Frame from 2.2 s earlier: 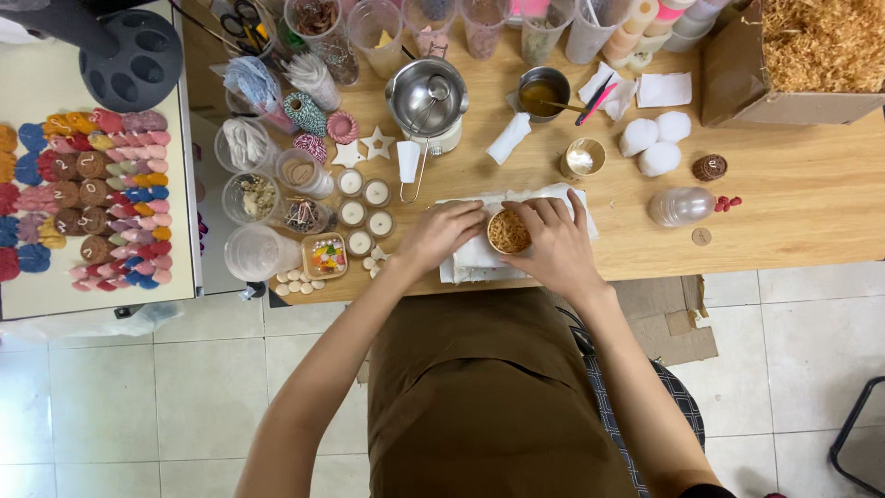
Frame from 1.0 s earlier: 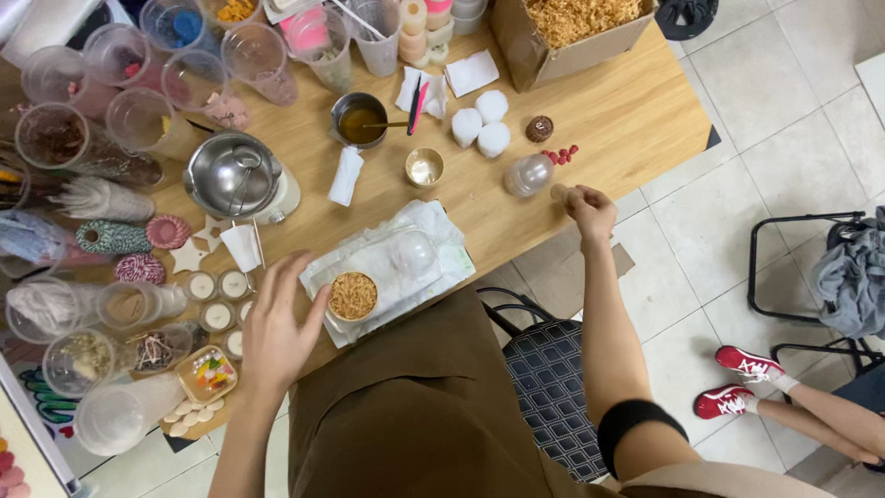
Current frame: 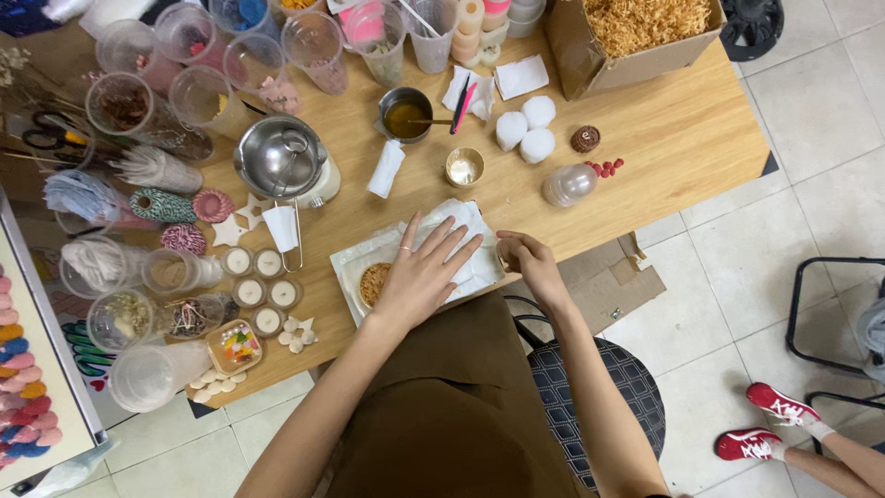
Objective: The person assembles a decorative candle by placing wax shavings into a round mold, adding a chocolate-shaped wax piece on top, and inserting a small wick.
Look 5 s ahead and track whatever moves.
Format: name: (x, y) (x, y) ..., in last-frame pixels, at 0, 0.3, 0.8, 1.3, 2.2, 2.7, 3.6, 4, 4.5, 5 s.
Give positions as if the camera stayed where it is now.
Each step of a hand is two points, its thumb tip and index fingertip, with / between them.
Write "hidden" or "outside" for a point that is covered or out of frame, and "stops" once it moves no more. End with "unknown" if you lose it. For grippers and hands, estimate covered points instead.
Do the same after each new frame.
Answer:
paper cup of wax shavings: (375, 284) (382, 280) (393, 275) (392, 300) stops
round brown paper label: (503, 257) (477, 229) (522, 247) hidden hidden hidden hidden hidden hidden hidden
small pink wax piece: hidden hidden hidden hidden outside outside outside outside outside (90, 404)
left hand: (454, 287)/(478, 236) (439, 303)/(433, 228) (417, 301)/(371, 239) (384, 368)/(308, 302) outside outside outside outside outside outside
right hand: (514, 242)/(501, 234) (489, 228)/(489, 214) (530, 229)/(533, 223) (509, 235)/(505, 224) outside outside outside outside outside (104, 410)/(111, 385)

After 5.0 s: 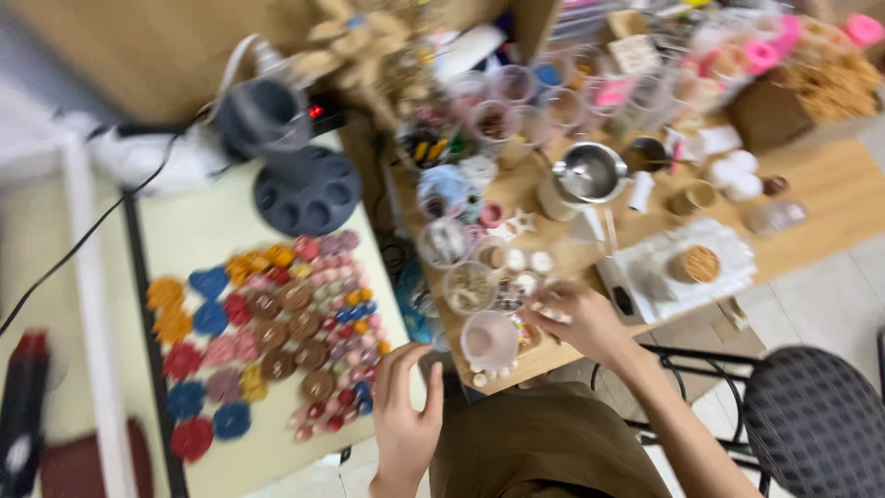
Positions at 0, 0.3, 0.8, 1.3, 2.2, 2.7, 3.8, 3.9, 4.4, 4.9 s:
paper cup of wax shavings: (694, 264) (694, 264) (694, 264) (677, 249) (677, 245) (679, 255) (687, 259) stops
small pink wax piece: (524, 314) (822, 409) (766, 264) (709, 223) (708, 224) (699, 235) (689, 244) stops
left hand: (440, 374)/(427, 351) (548, 390)/(532, 350) (685, 351)/(660, 299) (713, 264)/(673, 213) (711, 251)/(678, 224) (707, 261)/(679, 231) (374, 434)/(354, 426) (338, 450)/(317, 442) (281, 477)/(266, 471) (268, 477)/(253, 469)
right hand: (535, 319)/(532, 301) (810, 403)/(820, 396) (784, 268)/(779, 265) (724, 219)/(720, 213) (728, 229)/(719, 198) (714, 241)/(709, 219) (395, 340)/(376, 323) (377, 359)/(359, 345) (348, 345)/(342, 333) (336, 329)/(335, 317)

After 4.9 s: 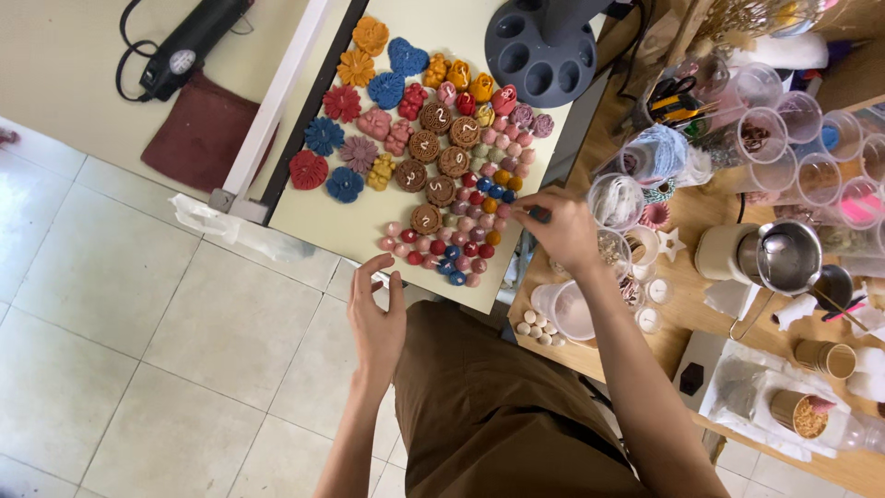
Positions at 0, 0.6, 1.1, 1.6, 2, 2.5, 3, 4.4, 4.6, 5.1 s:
small pink wax piece: (503, 212) (513, 214) (603, 246) outside outside outside outside (514, 229) (513, 233) (545, 245)
left hand: (396, 273)/(389, 258) (426, 264)/(420, 246) (476, 263)/(473, 246) (657, 319)/(660, 300) (824, 425)/(827, 408) (834, 435)/(837, 421) (813, 427)/(819, 414) (502, 321)/(504, 308) (503, 319)/(506, 306) (537, 334)/(541, 322)
right hand: (513, 213)/(518, 203) (515, 216)/(518, 210) (609, 250)/(611, 238) outside outside outside outside (513, 226)/(517, 218) (497, 237)/(511, 232) (545, 253)/(545, 243)

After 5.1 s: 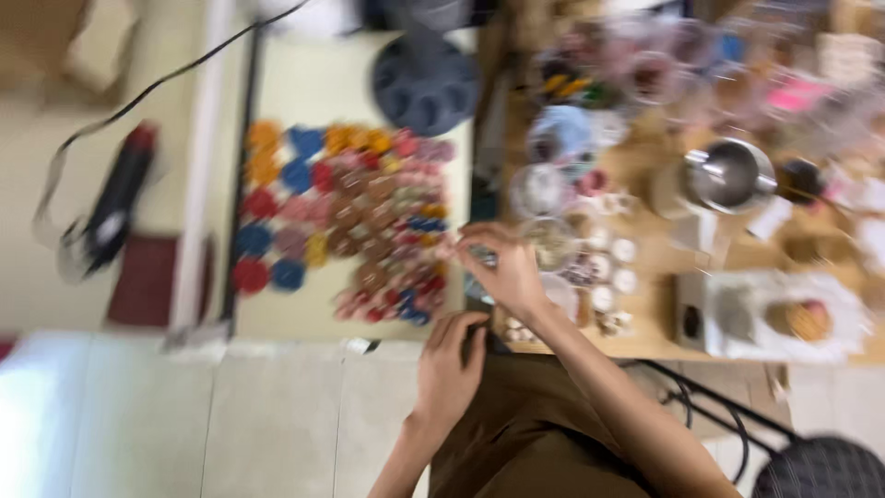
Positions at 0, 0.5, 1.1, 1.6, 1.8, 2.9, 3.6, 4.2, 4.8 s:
small pink wax piece: (449, 246) (855, 338) (847, 302) (857, 303) (859, 299) (869, 338) stops
small pink wax piece: hidden hidden hidden hidden hidden (459, 265) (473, 251) outside outside
left hand: (480, 329)/(479, 316) (645, 341)/(647, 329) (786, 354)/(790, 340) (794, 352)/(797, 338) (793, 352)/(797, 336) (556, 365)/(557, 354) (528, 367)/(530, 354) (746, 412)/(753, 399) (836, 419)/(840, 404)
right hand: (464, 250)/(463, 240) outside (882, 308)/(884, 304) (874, 309)/outside (874, 306)/outside (511, 275)/(508, 259) (485, 253)/(483, 247) outside outside

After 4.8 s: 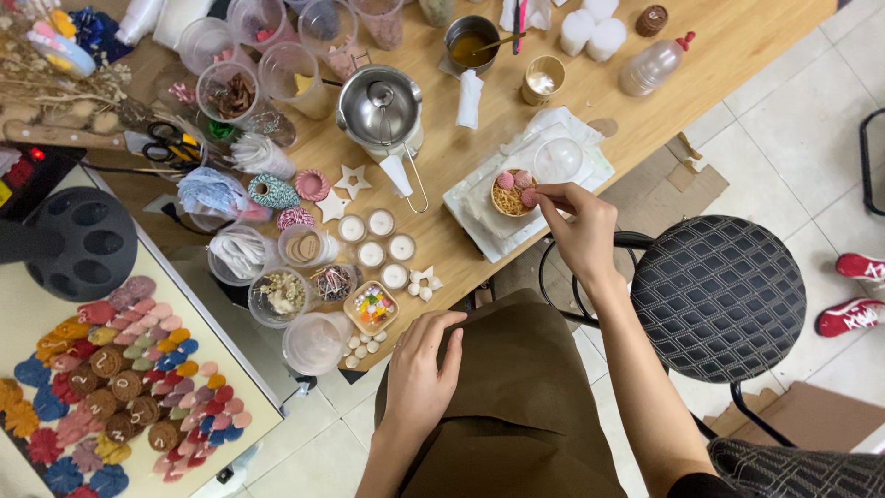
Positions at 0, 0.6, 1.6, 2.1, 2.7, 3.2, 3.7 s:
small pink wax piece: (530, 198) (533, 229) stops
left hand: (460, 334)/(459, 317) (400, 360)/(400, 348) (191, 496)/(185, 488) (186, 497)/(183, 488) (176, 481)/(173, 472) (176, 482)/(173, 472) (191, 468)/(191, 457)
right hand: (540, 197)/(540, 188) (514, 213)/(522, 198) (153, 396)/(147, 385) (127, 377)/(117, 370) (182, 383)/(160, 382) (136, 327)/(135, 310) (130, 320)/(127, 310)

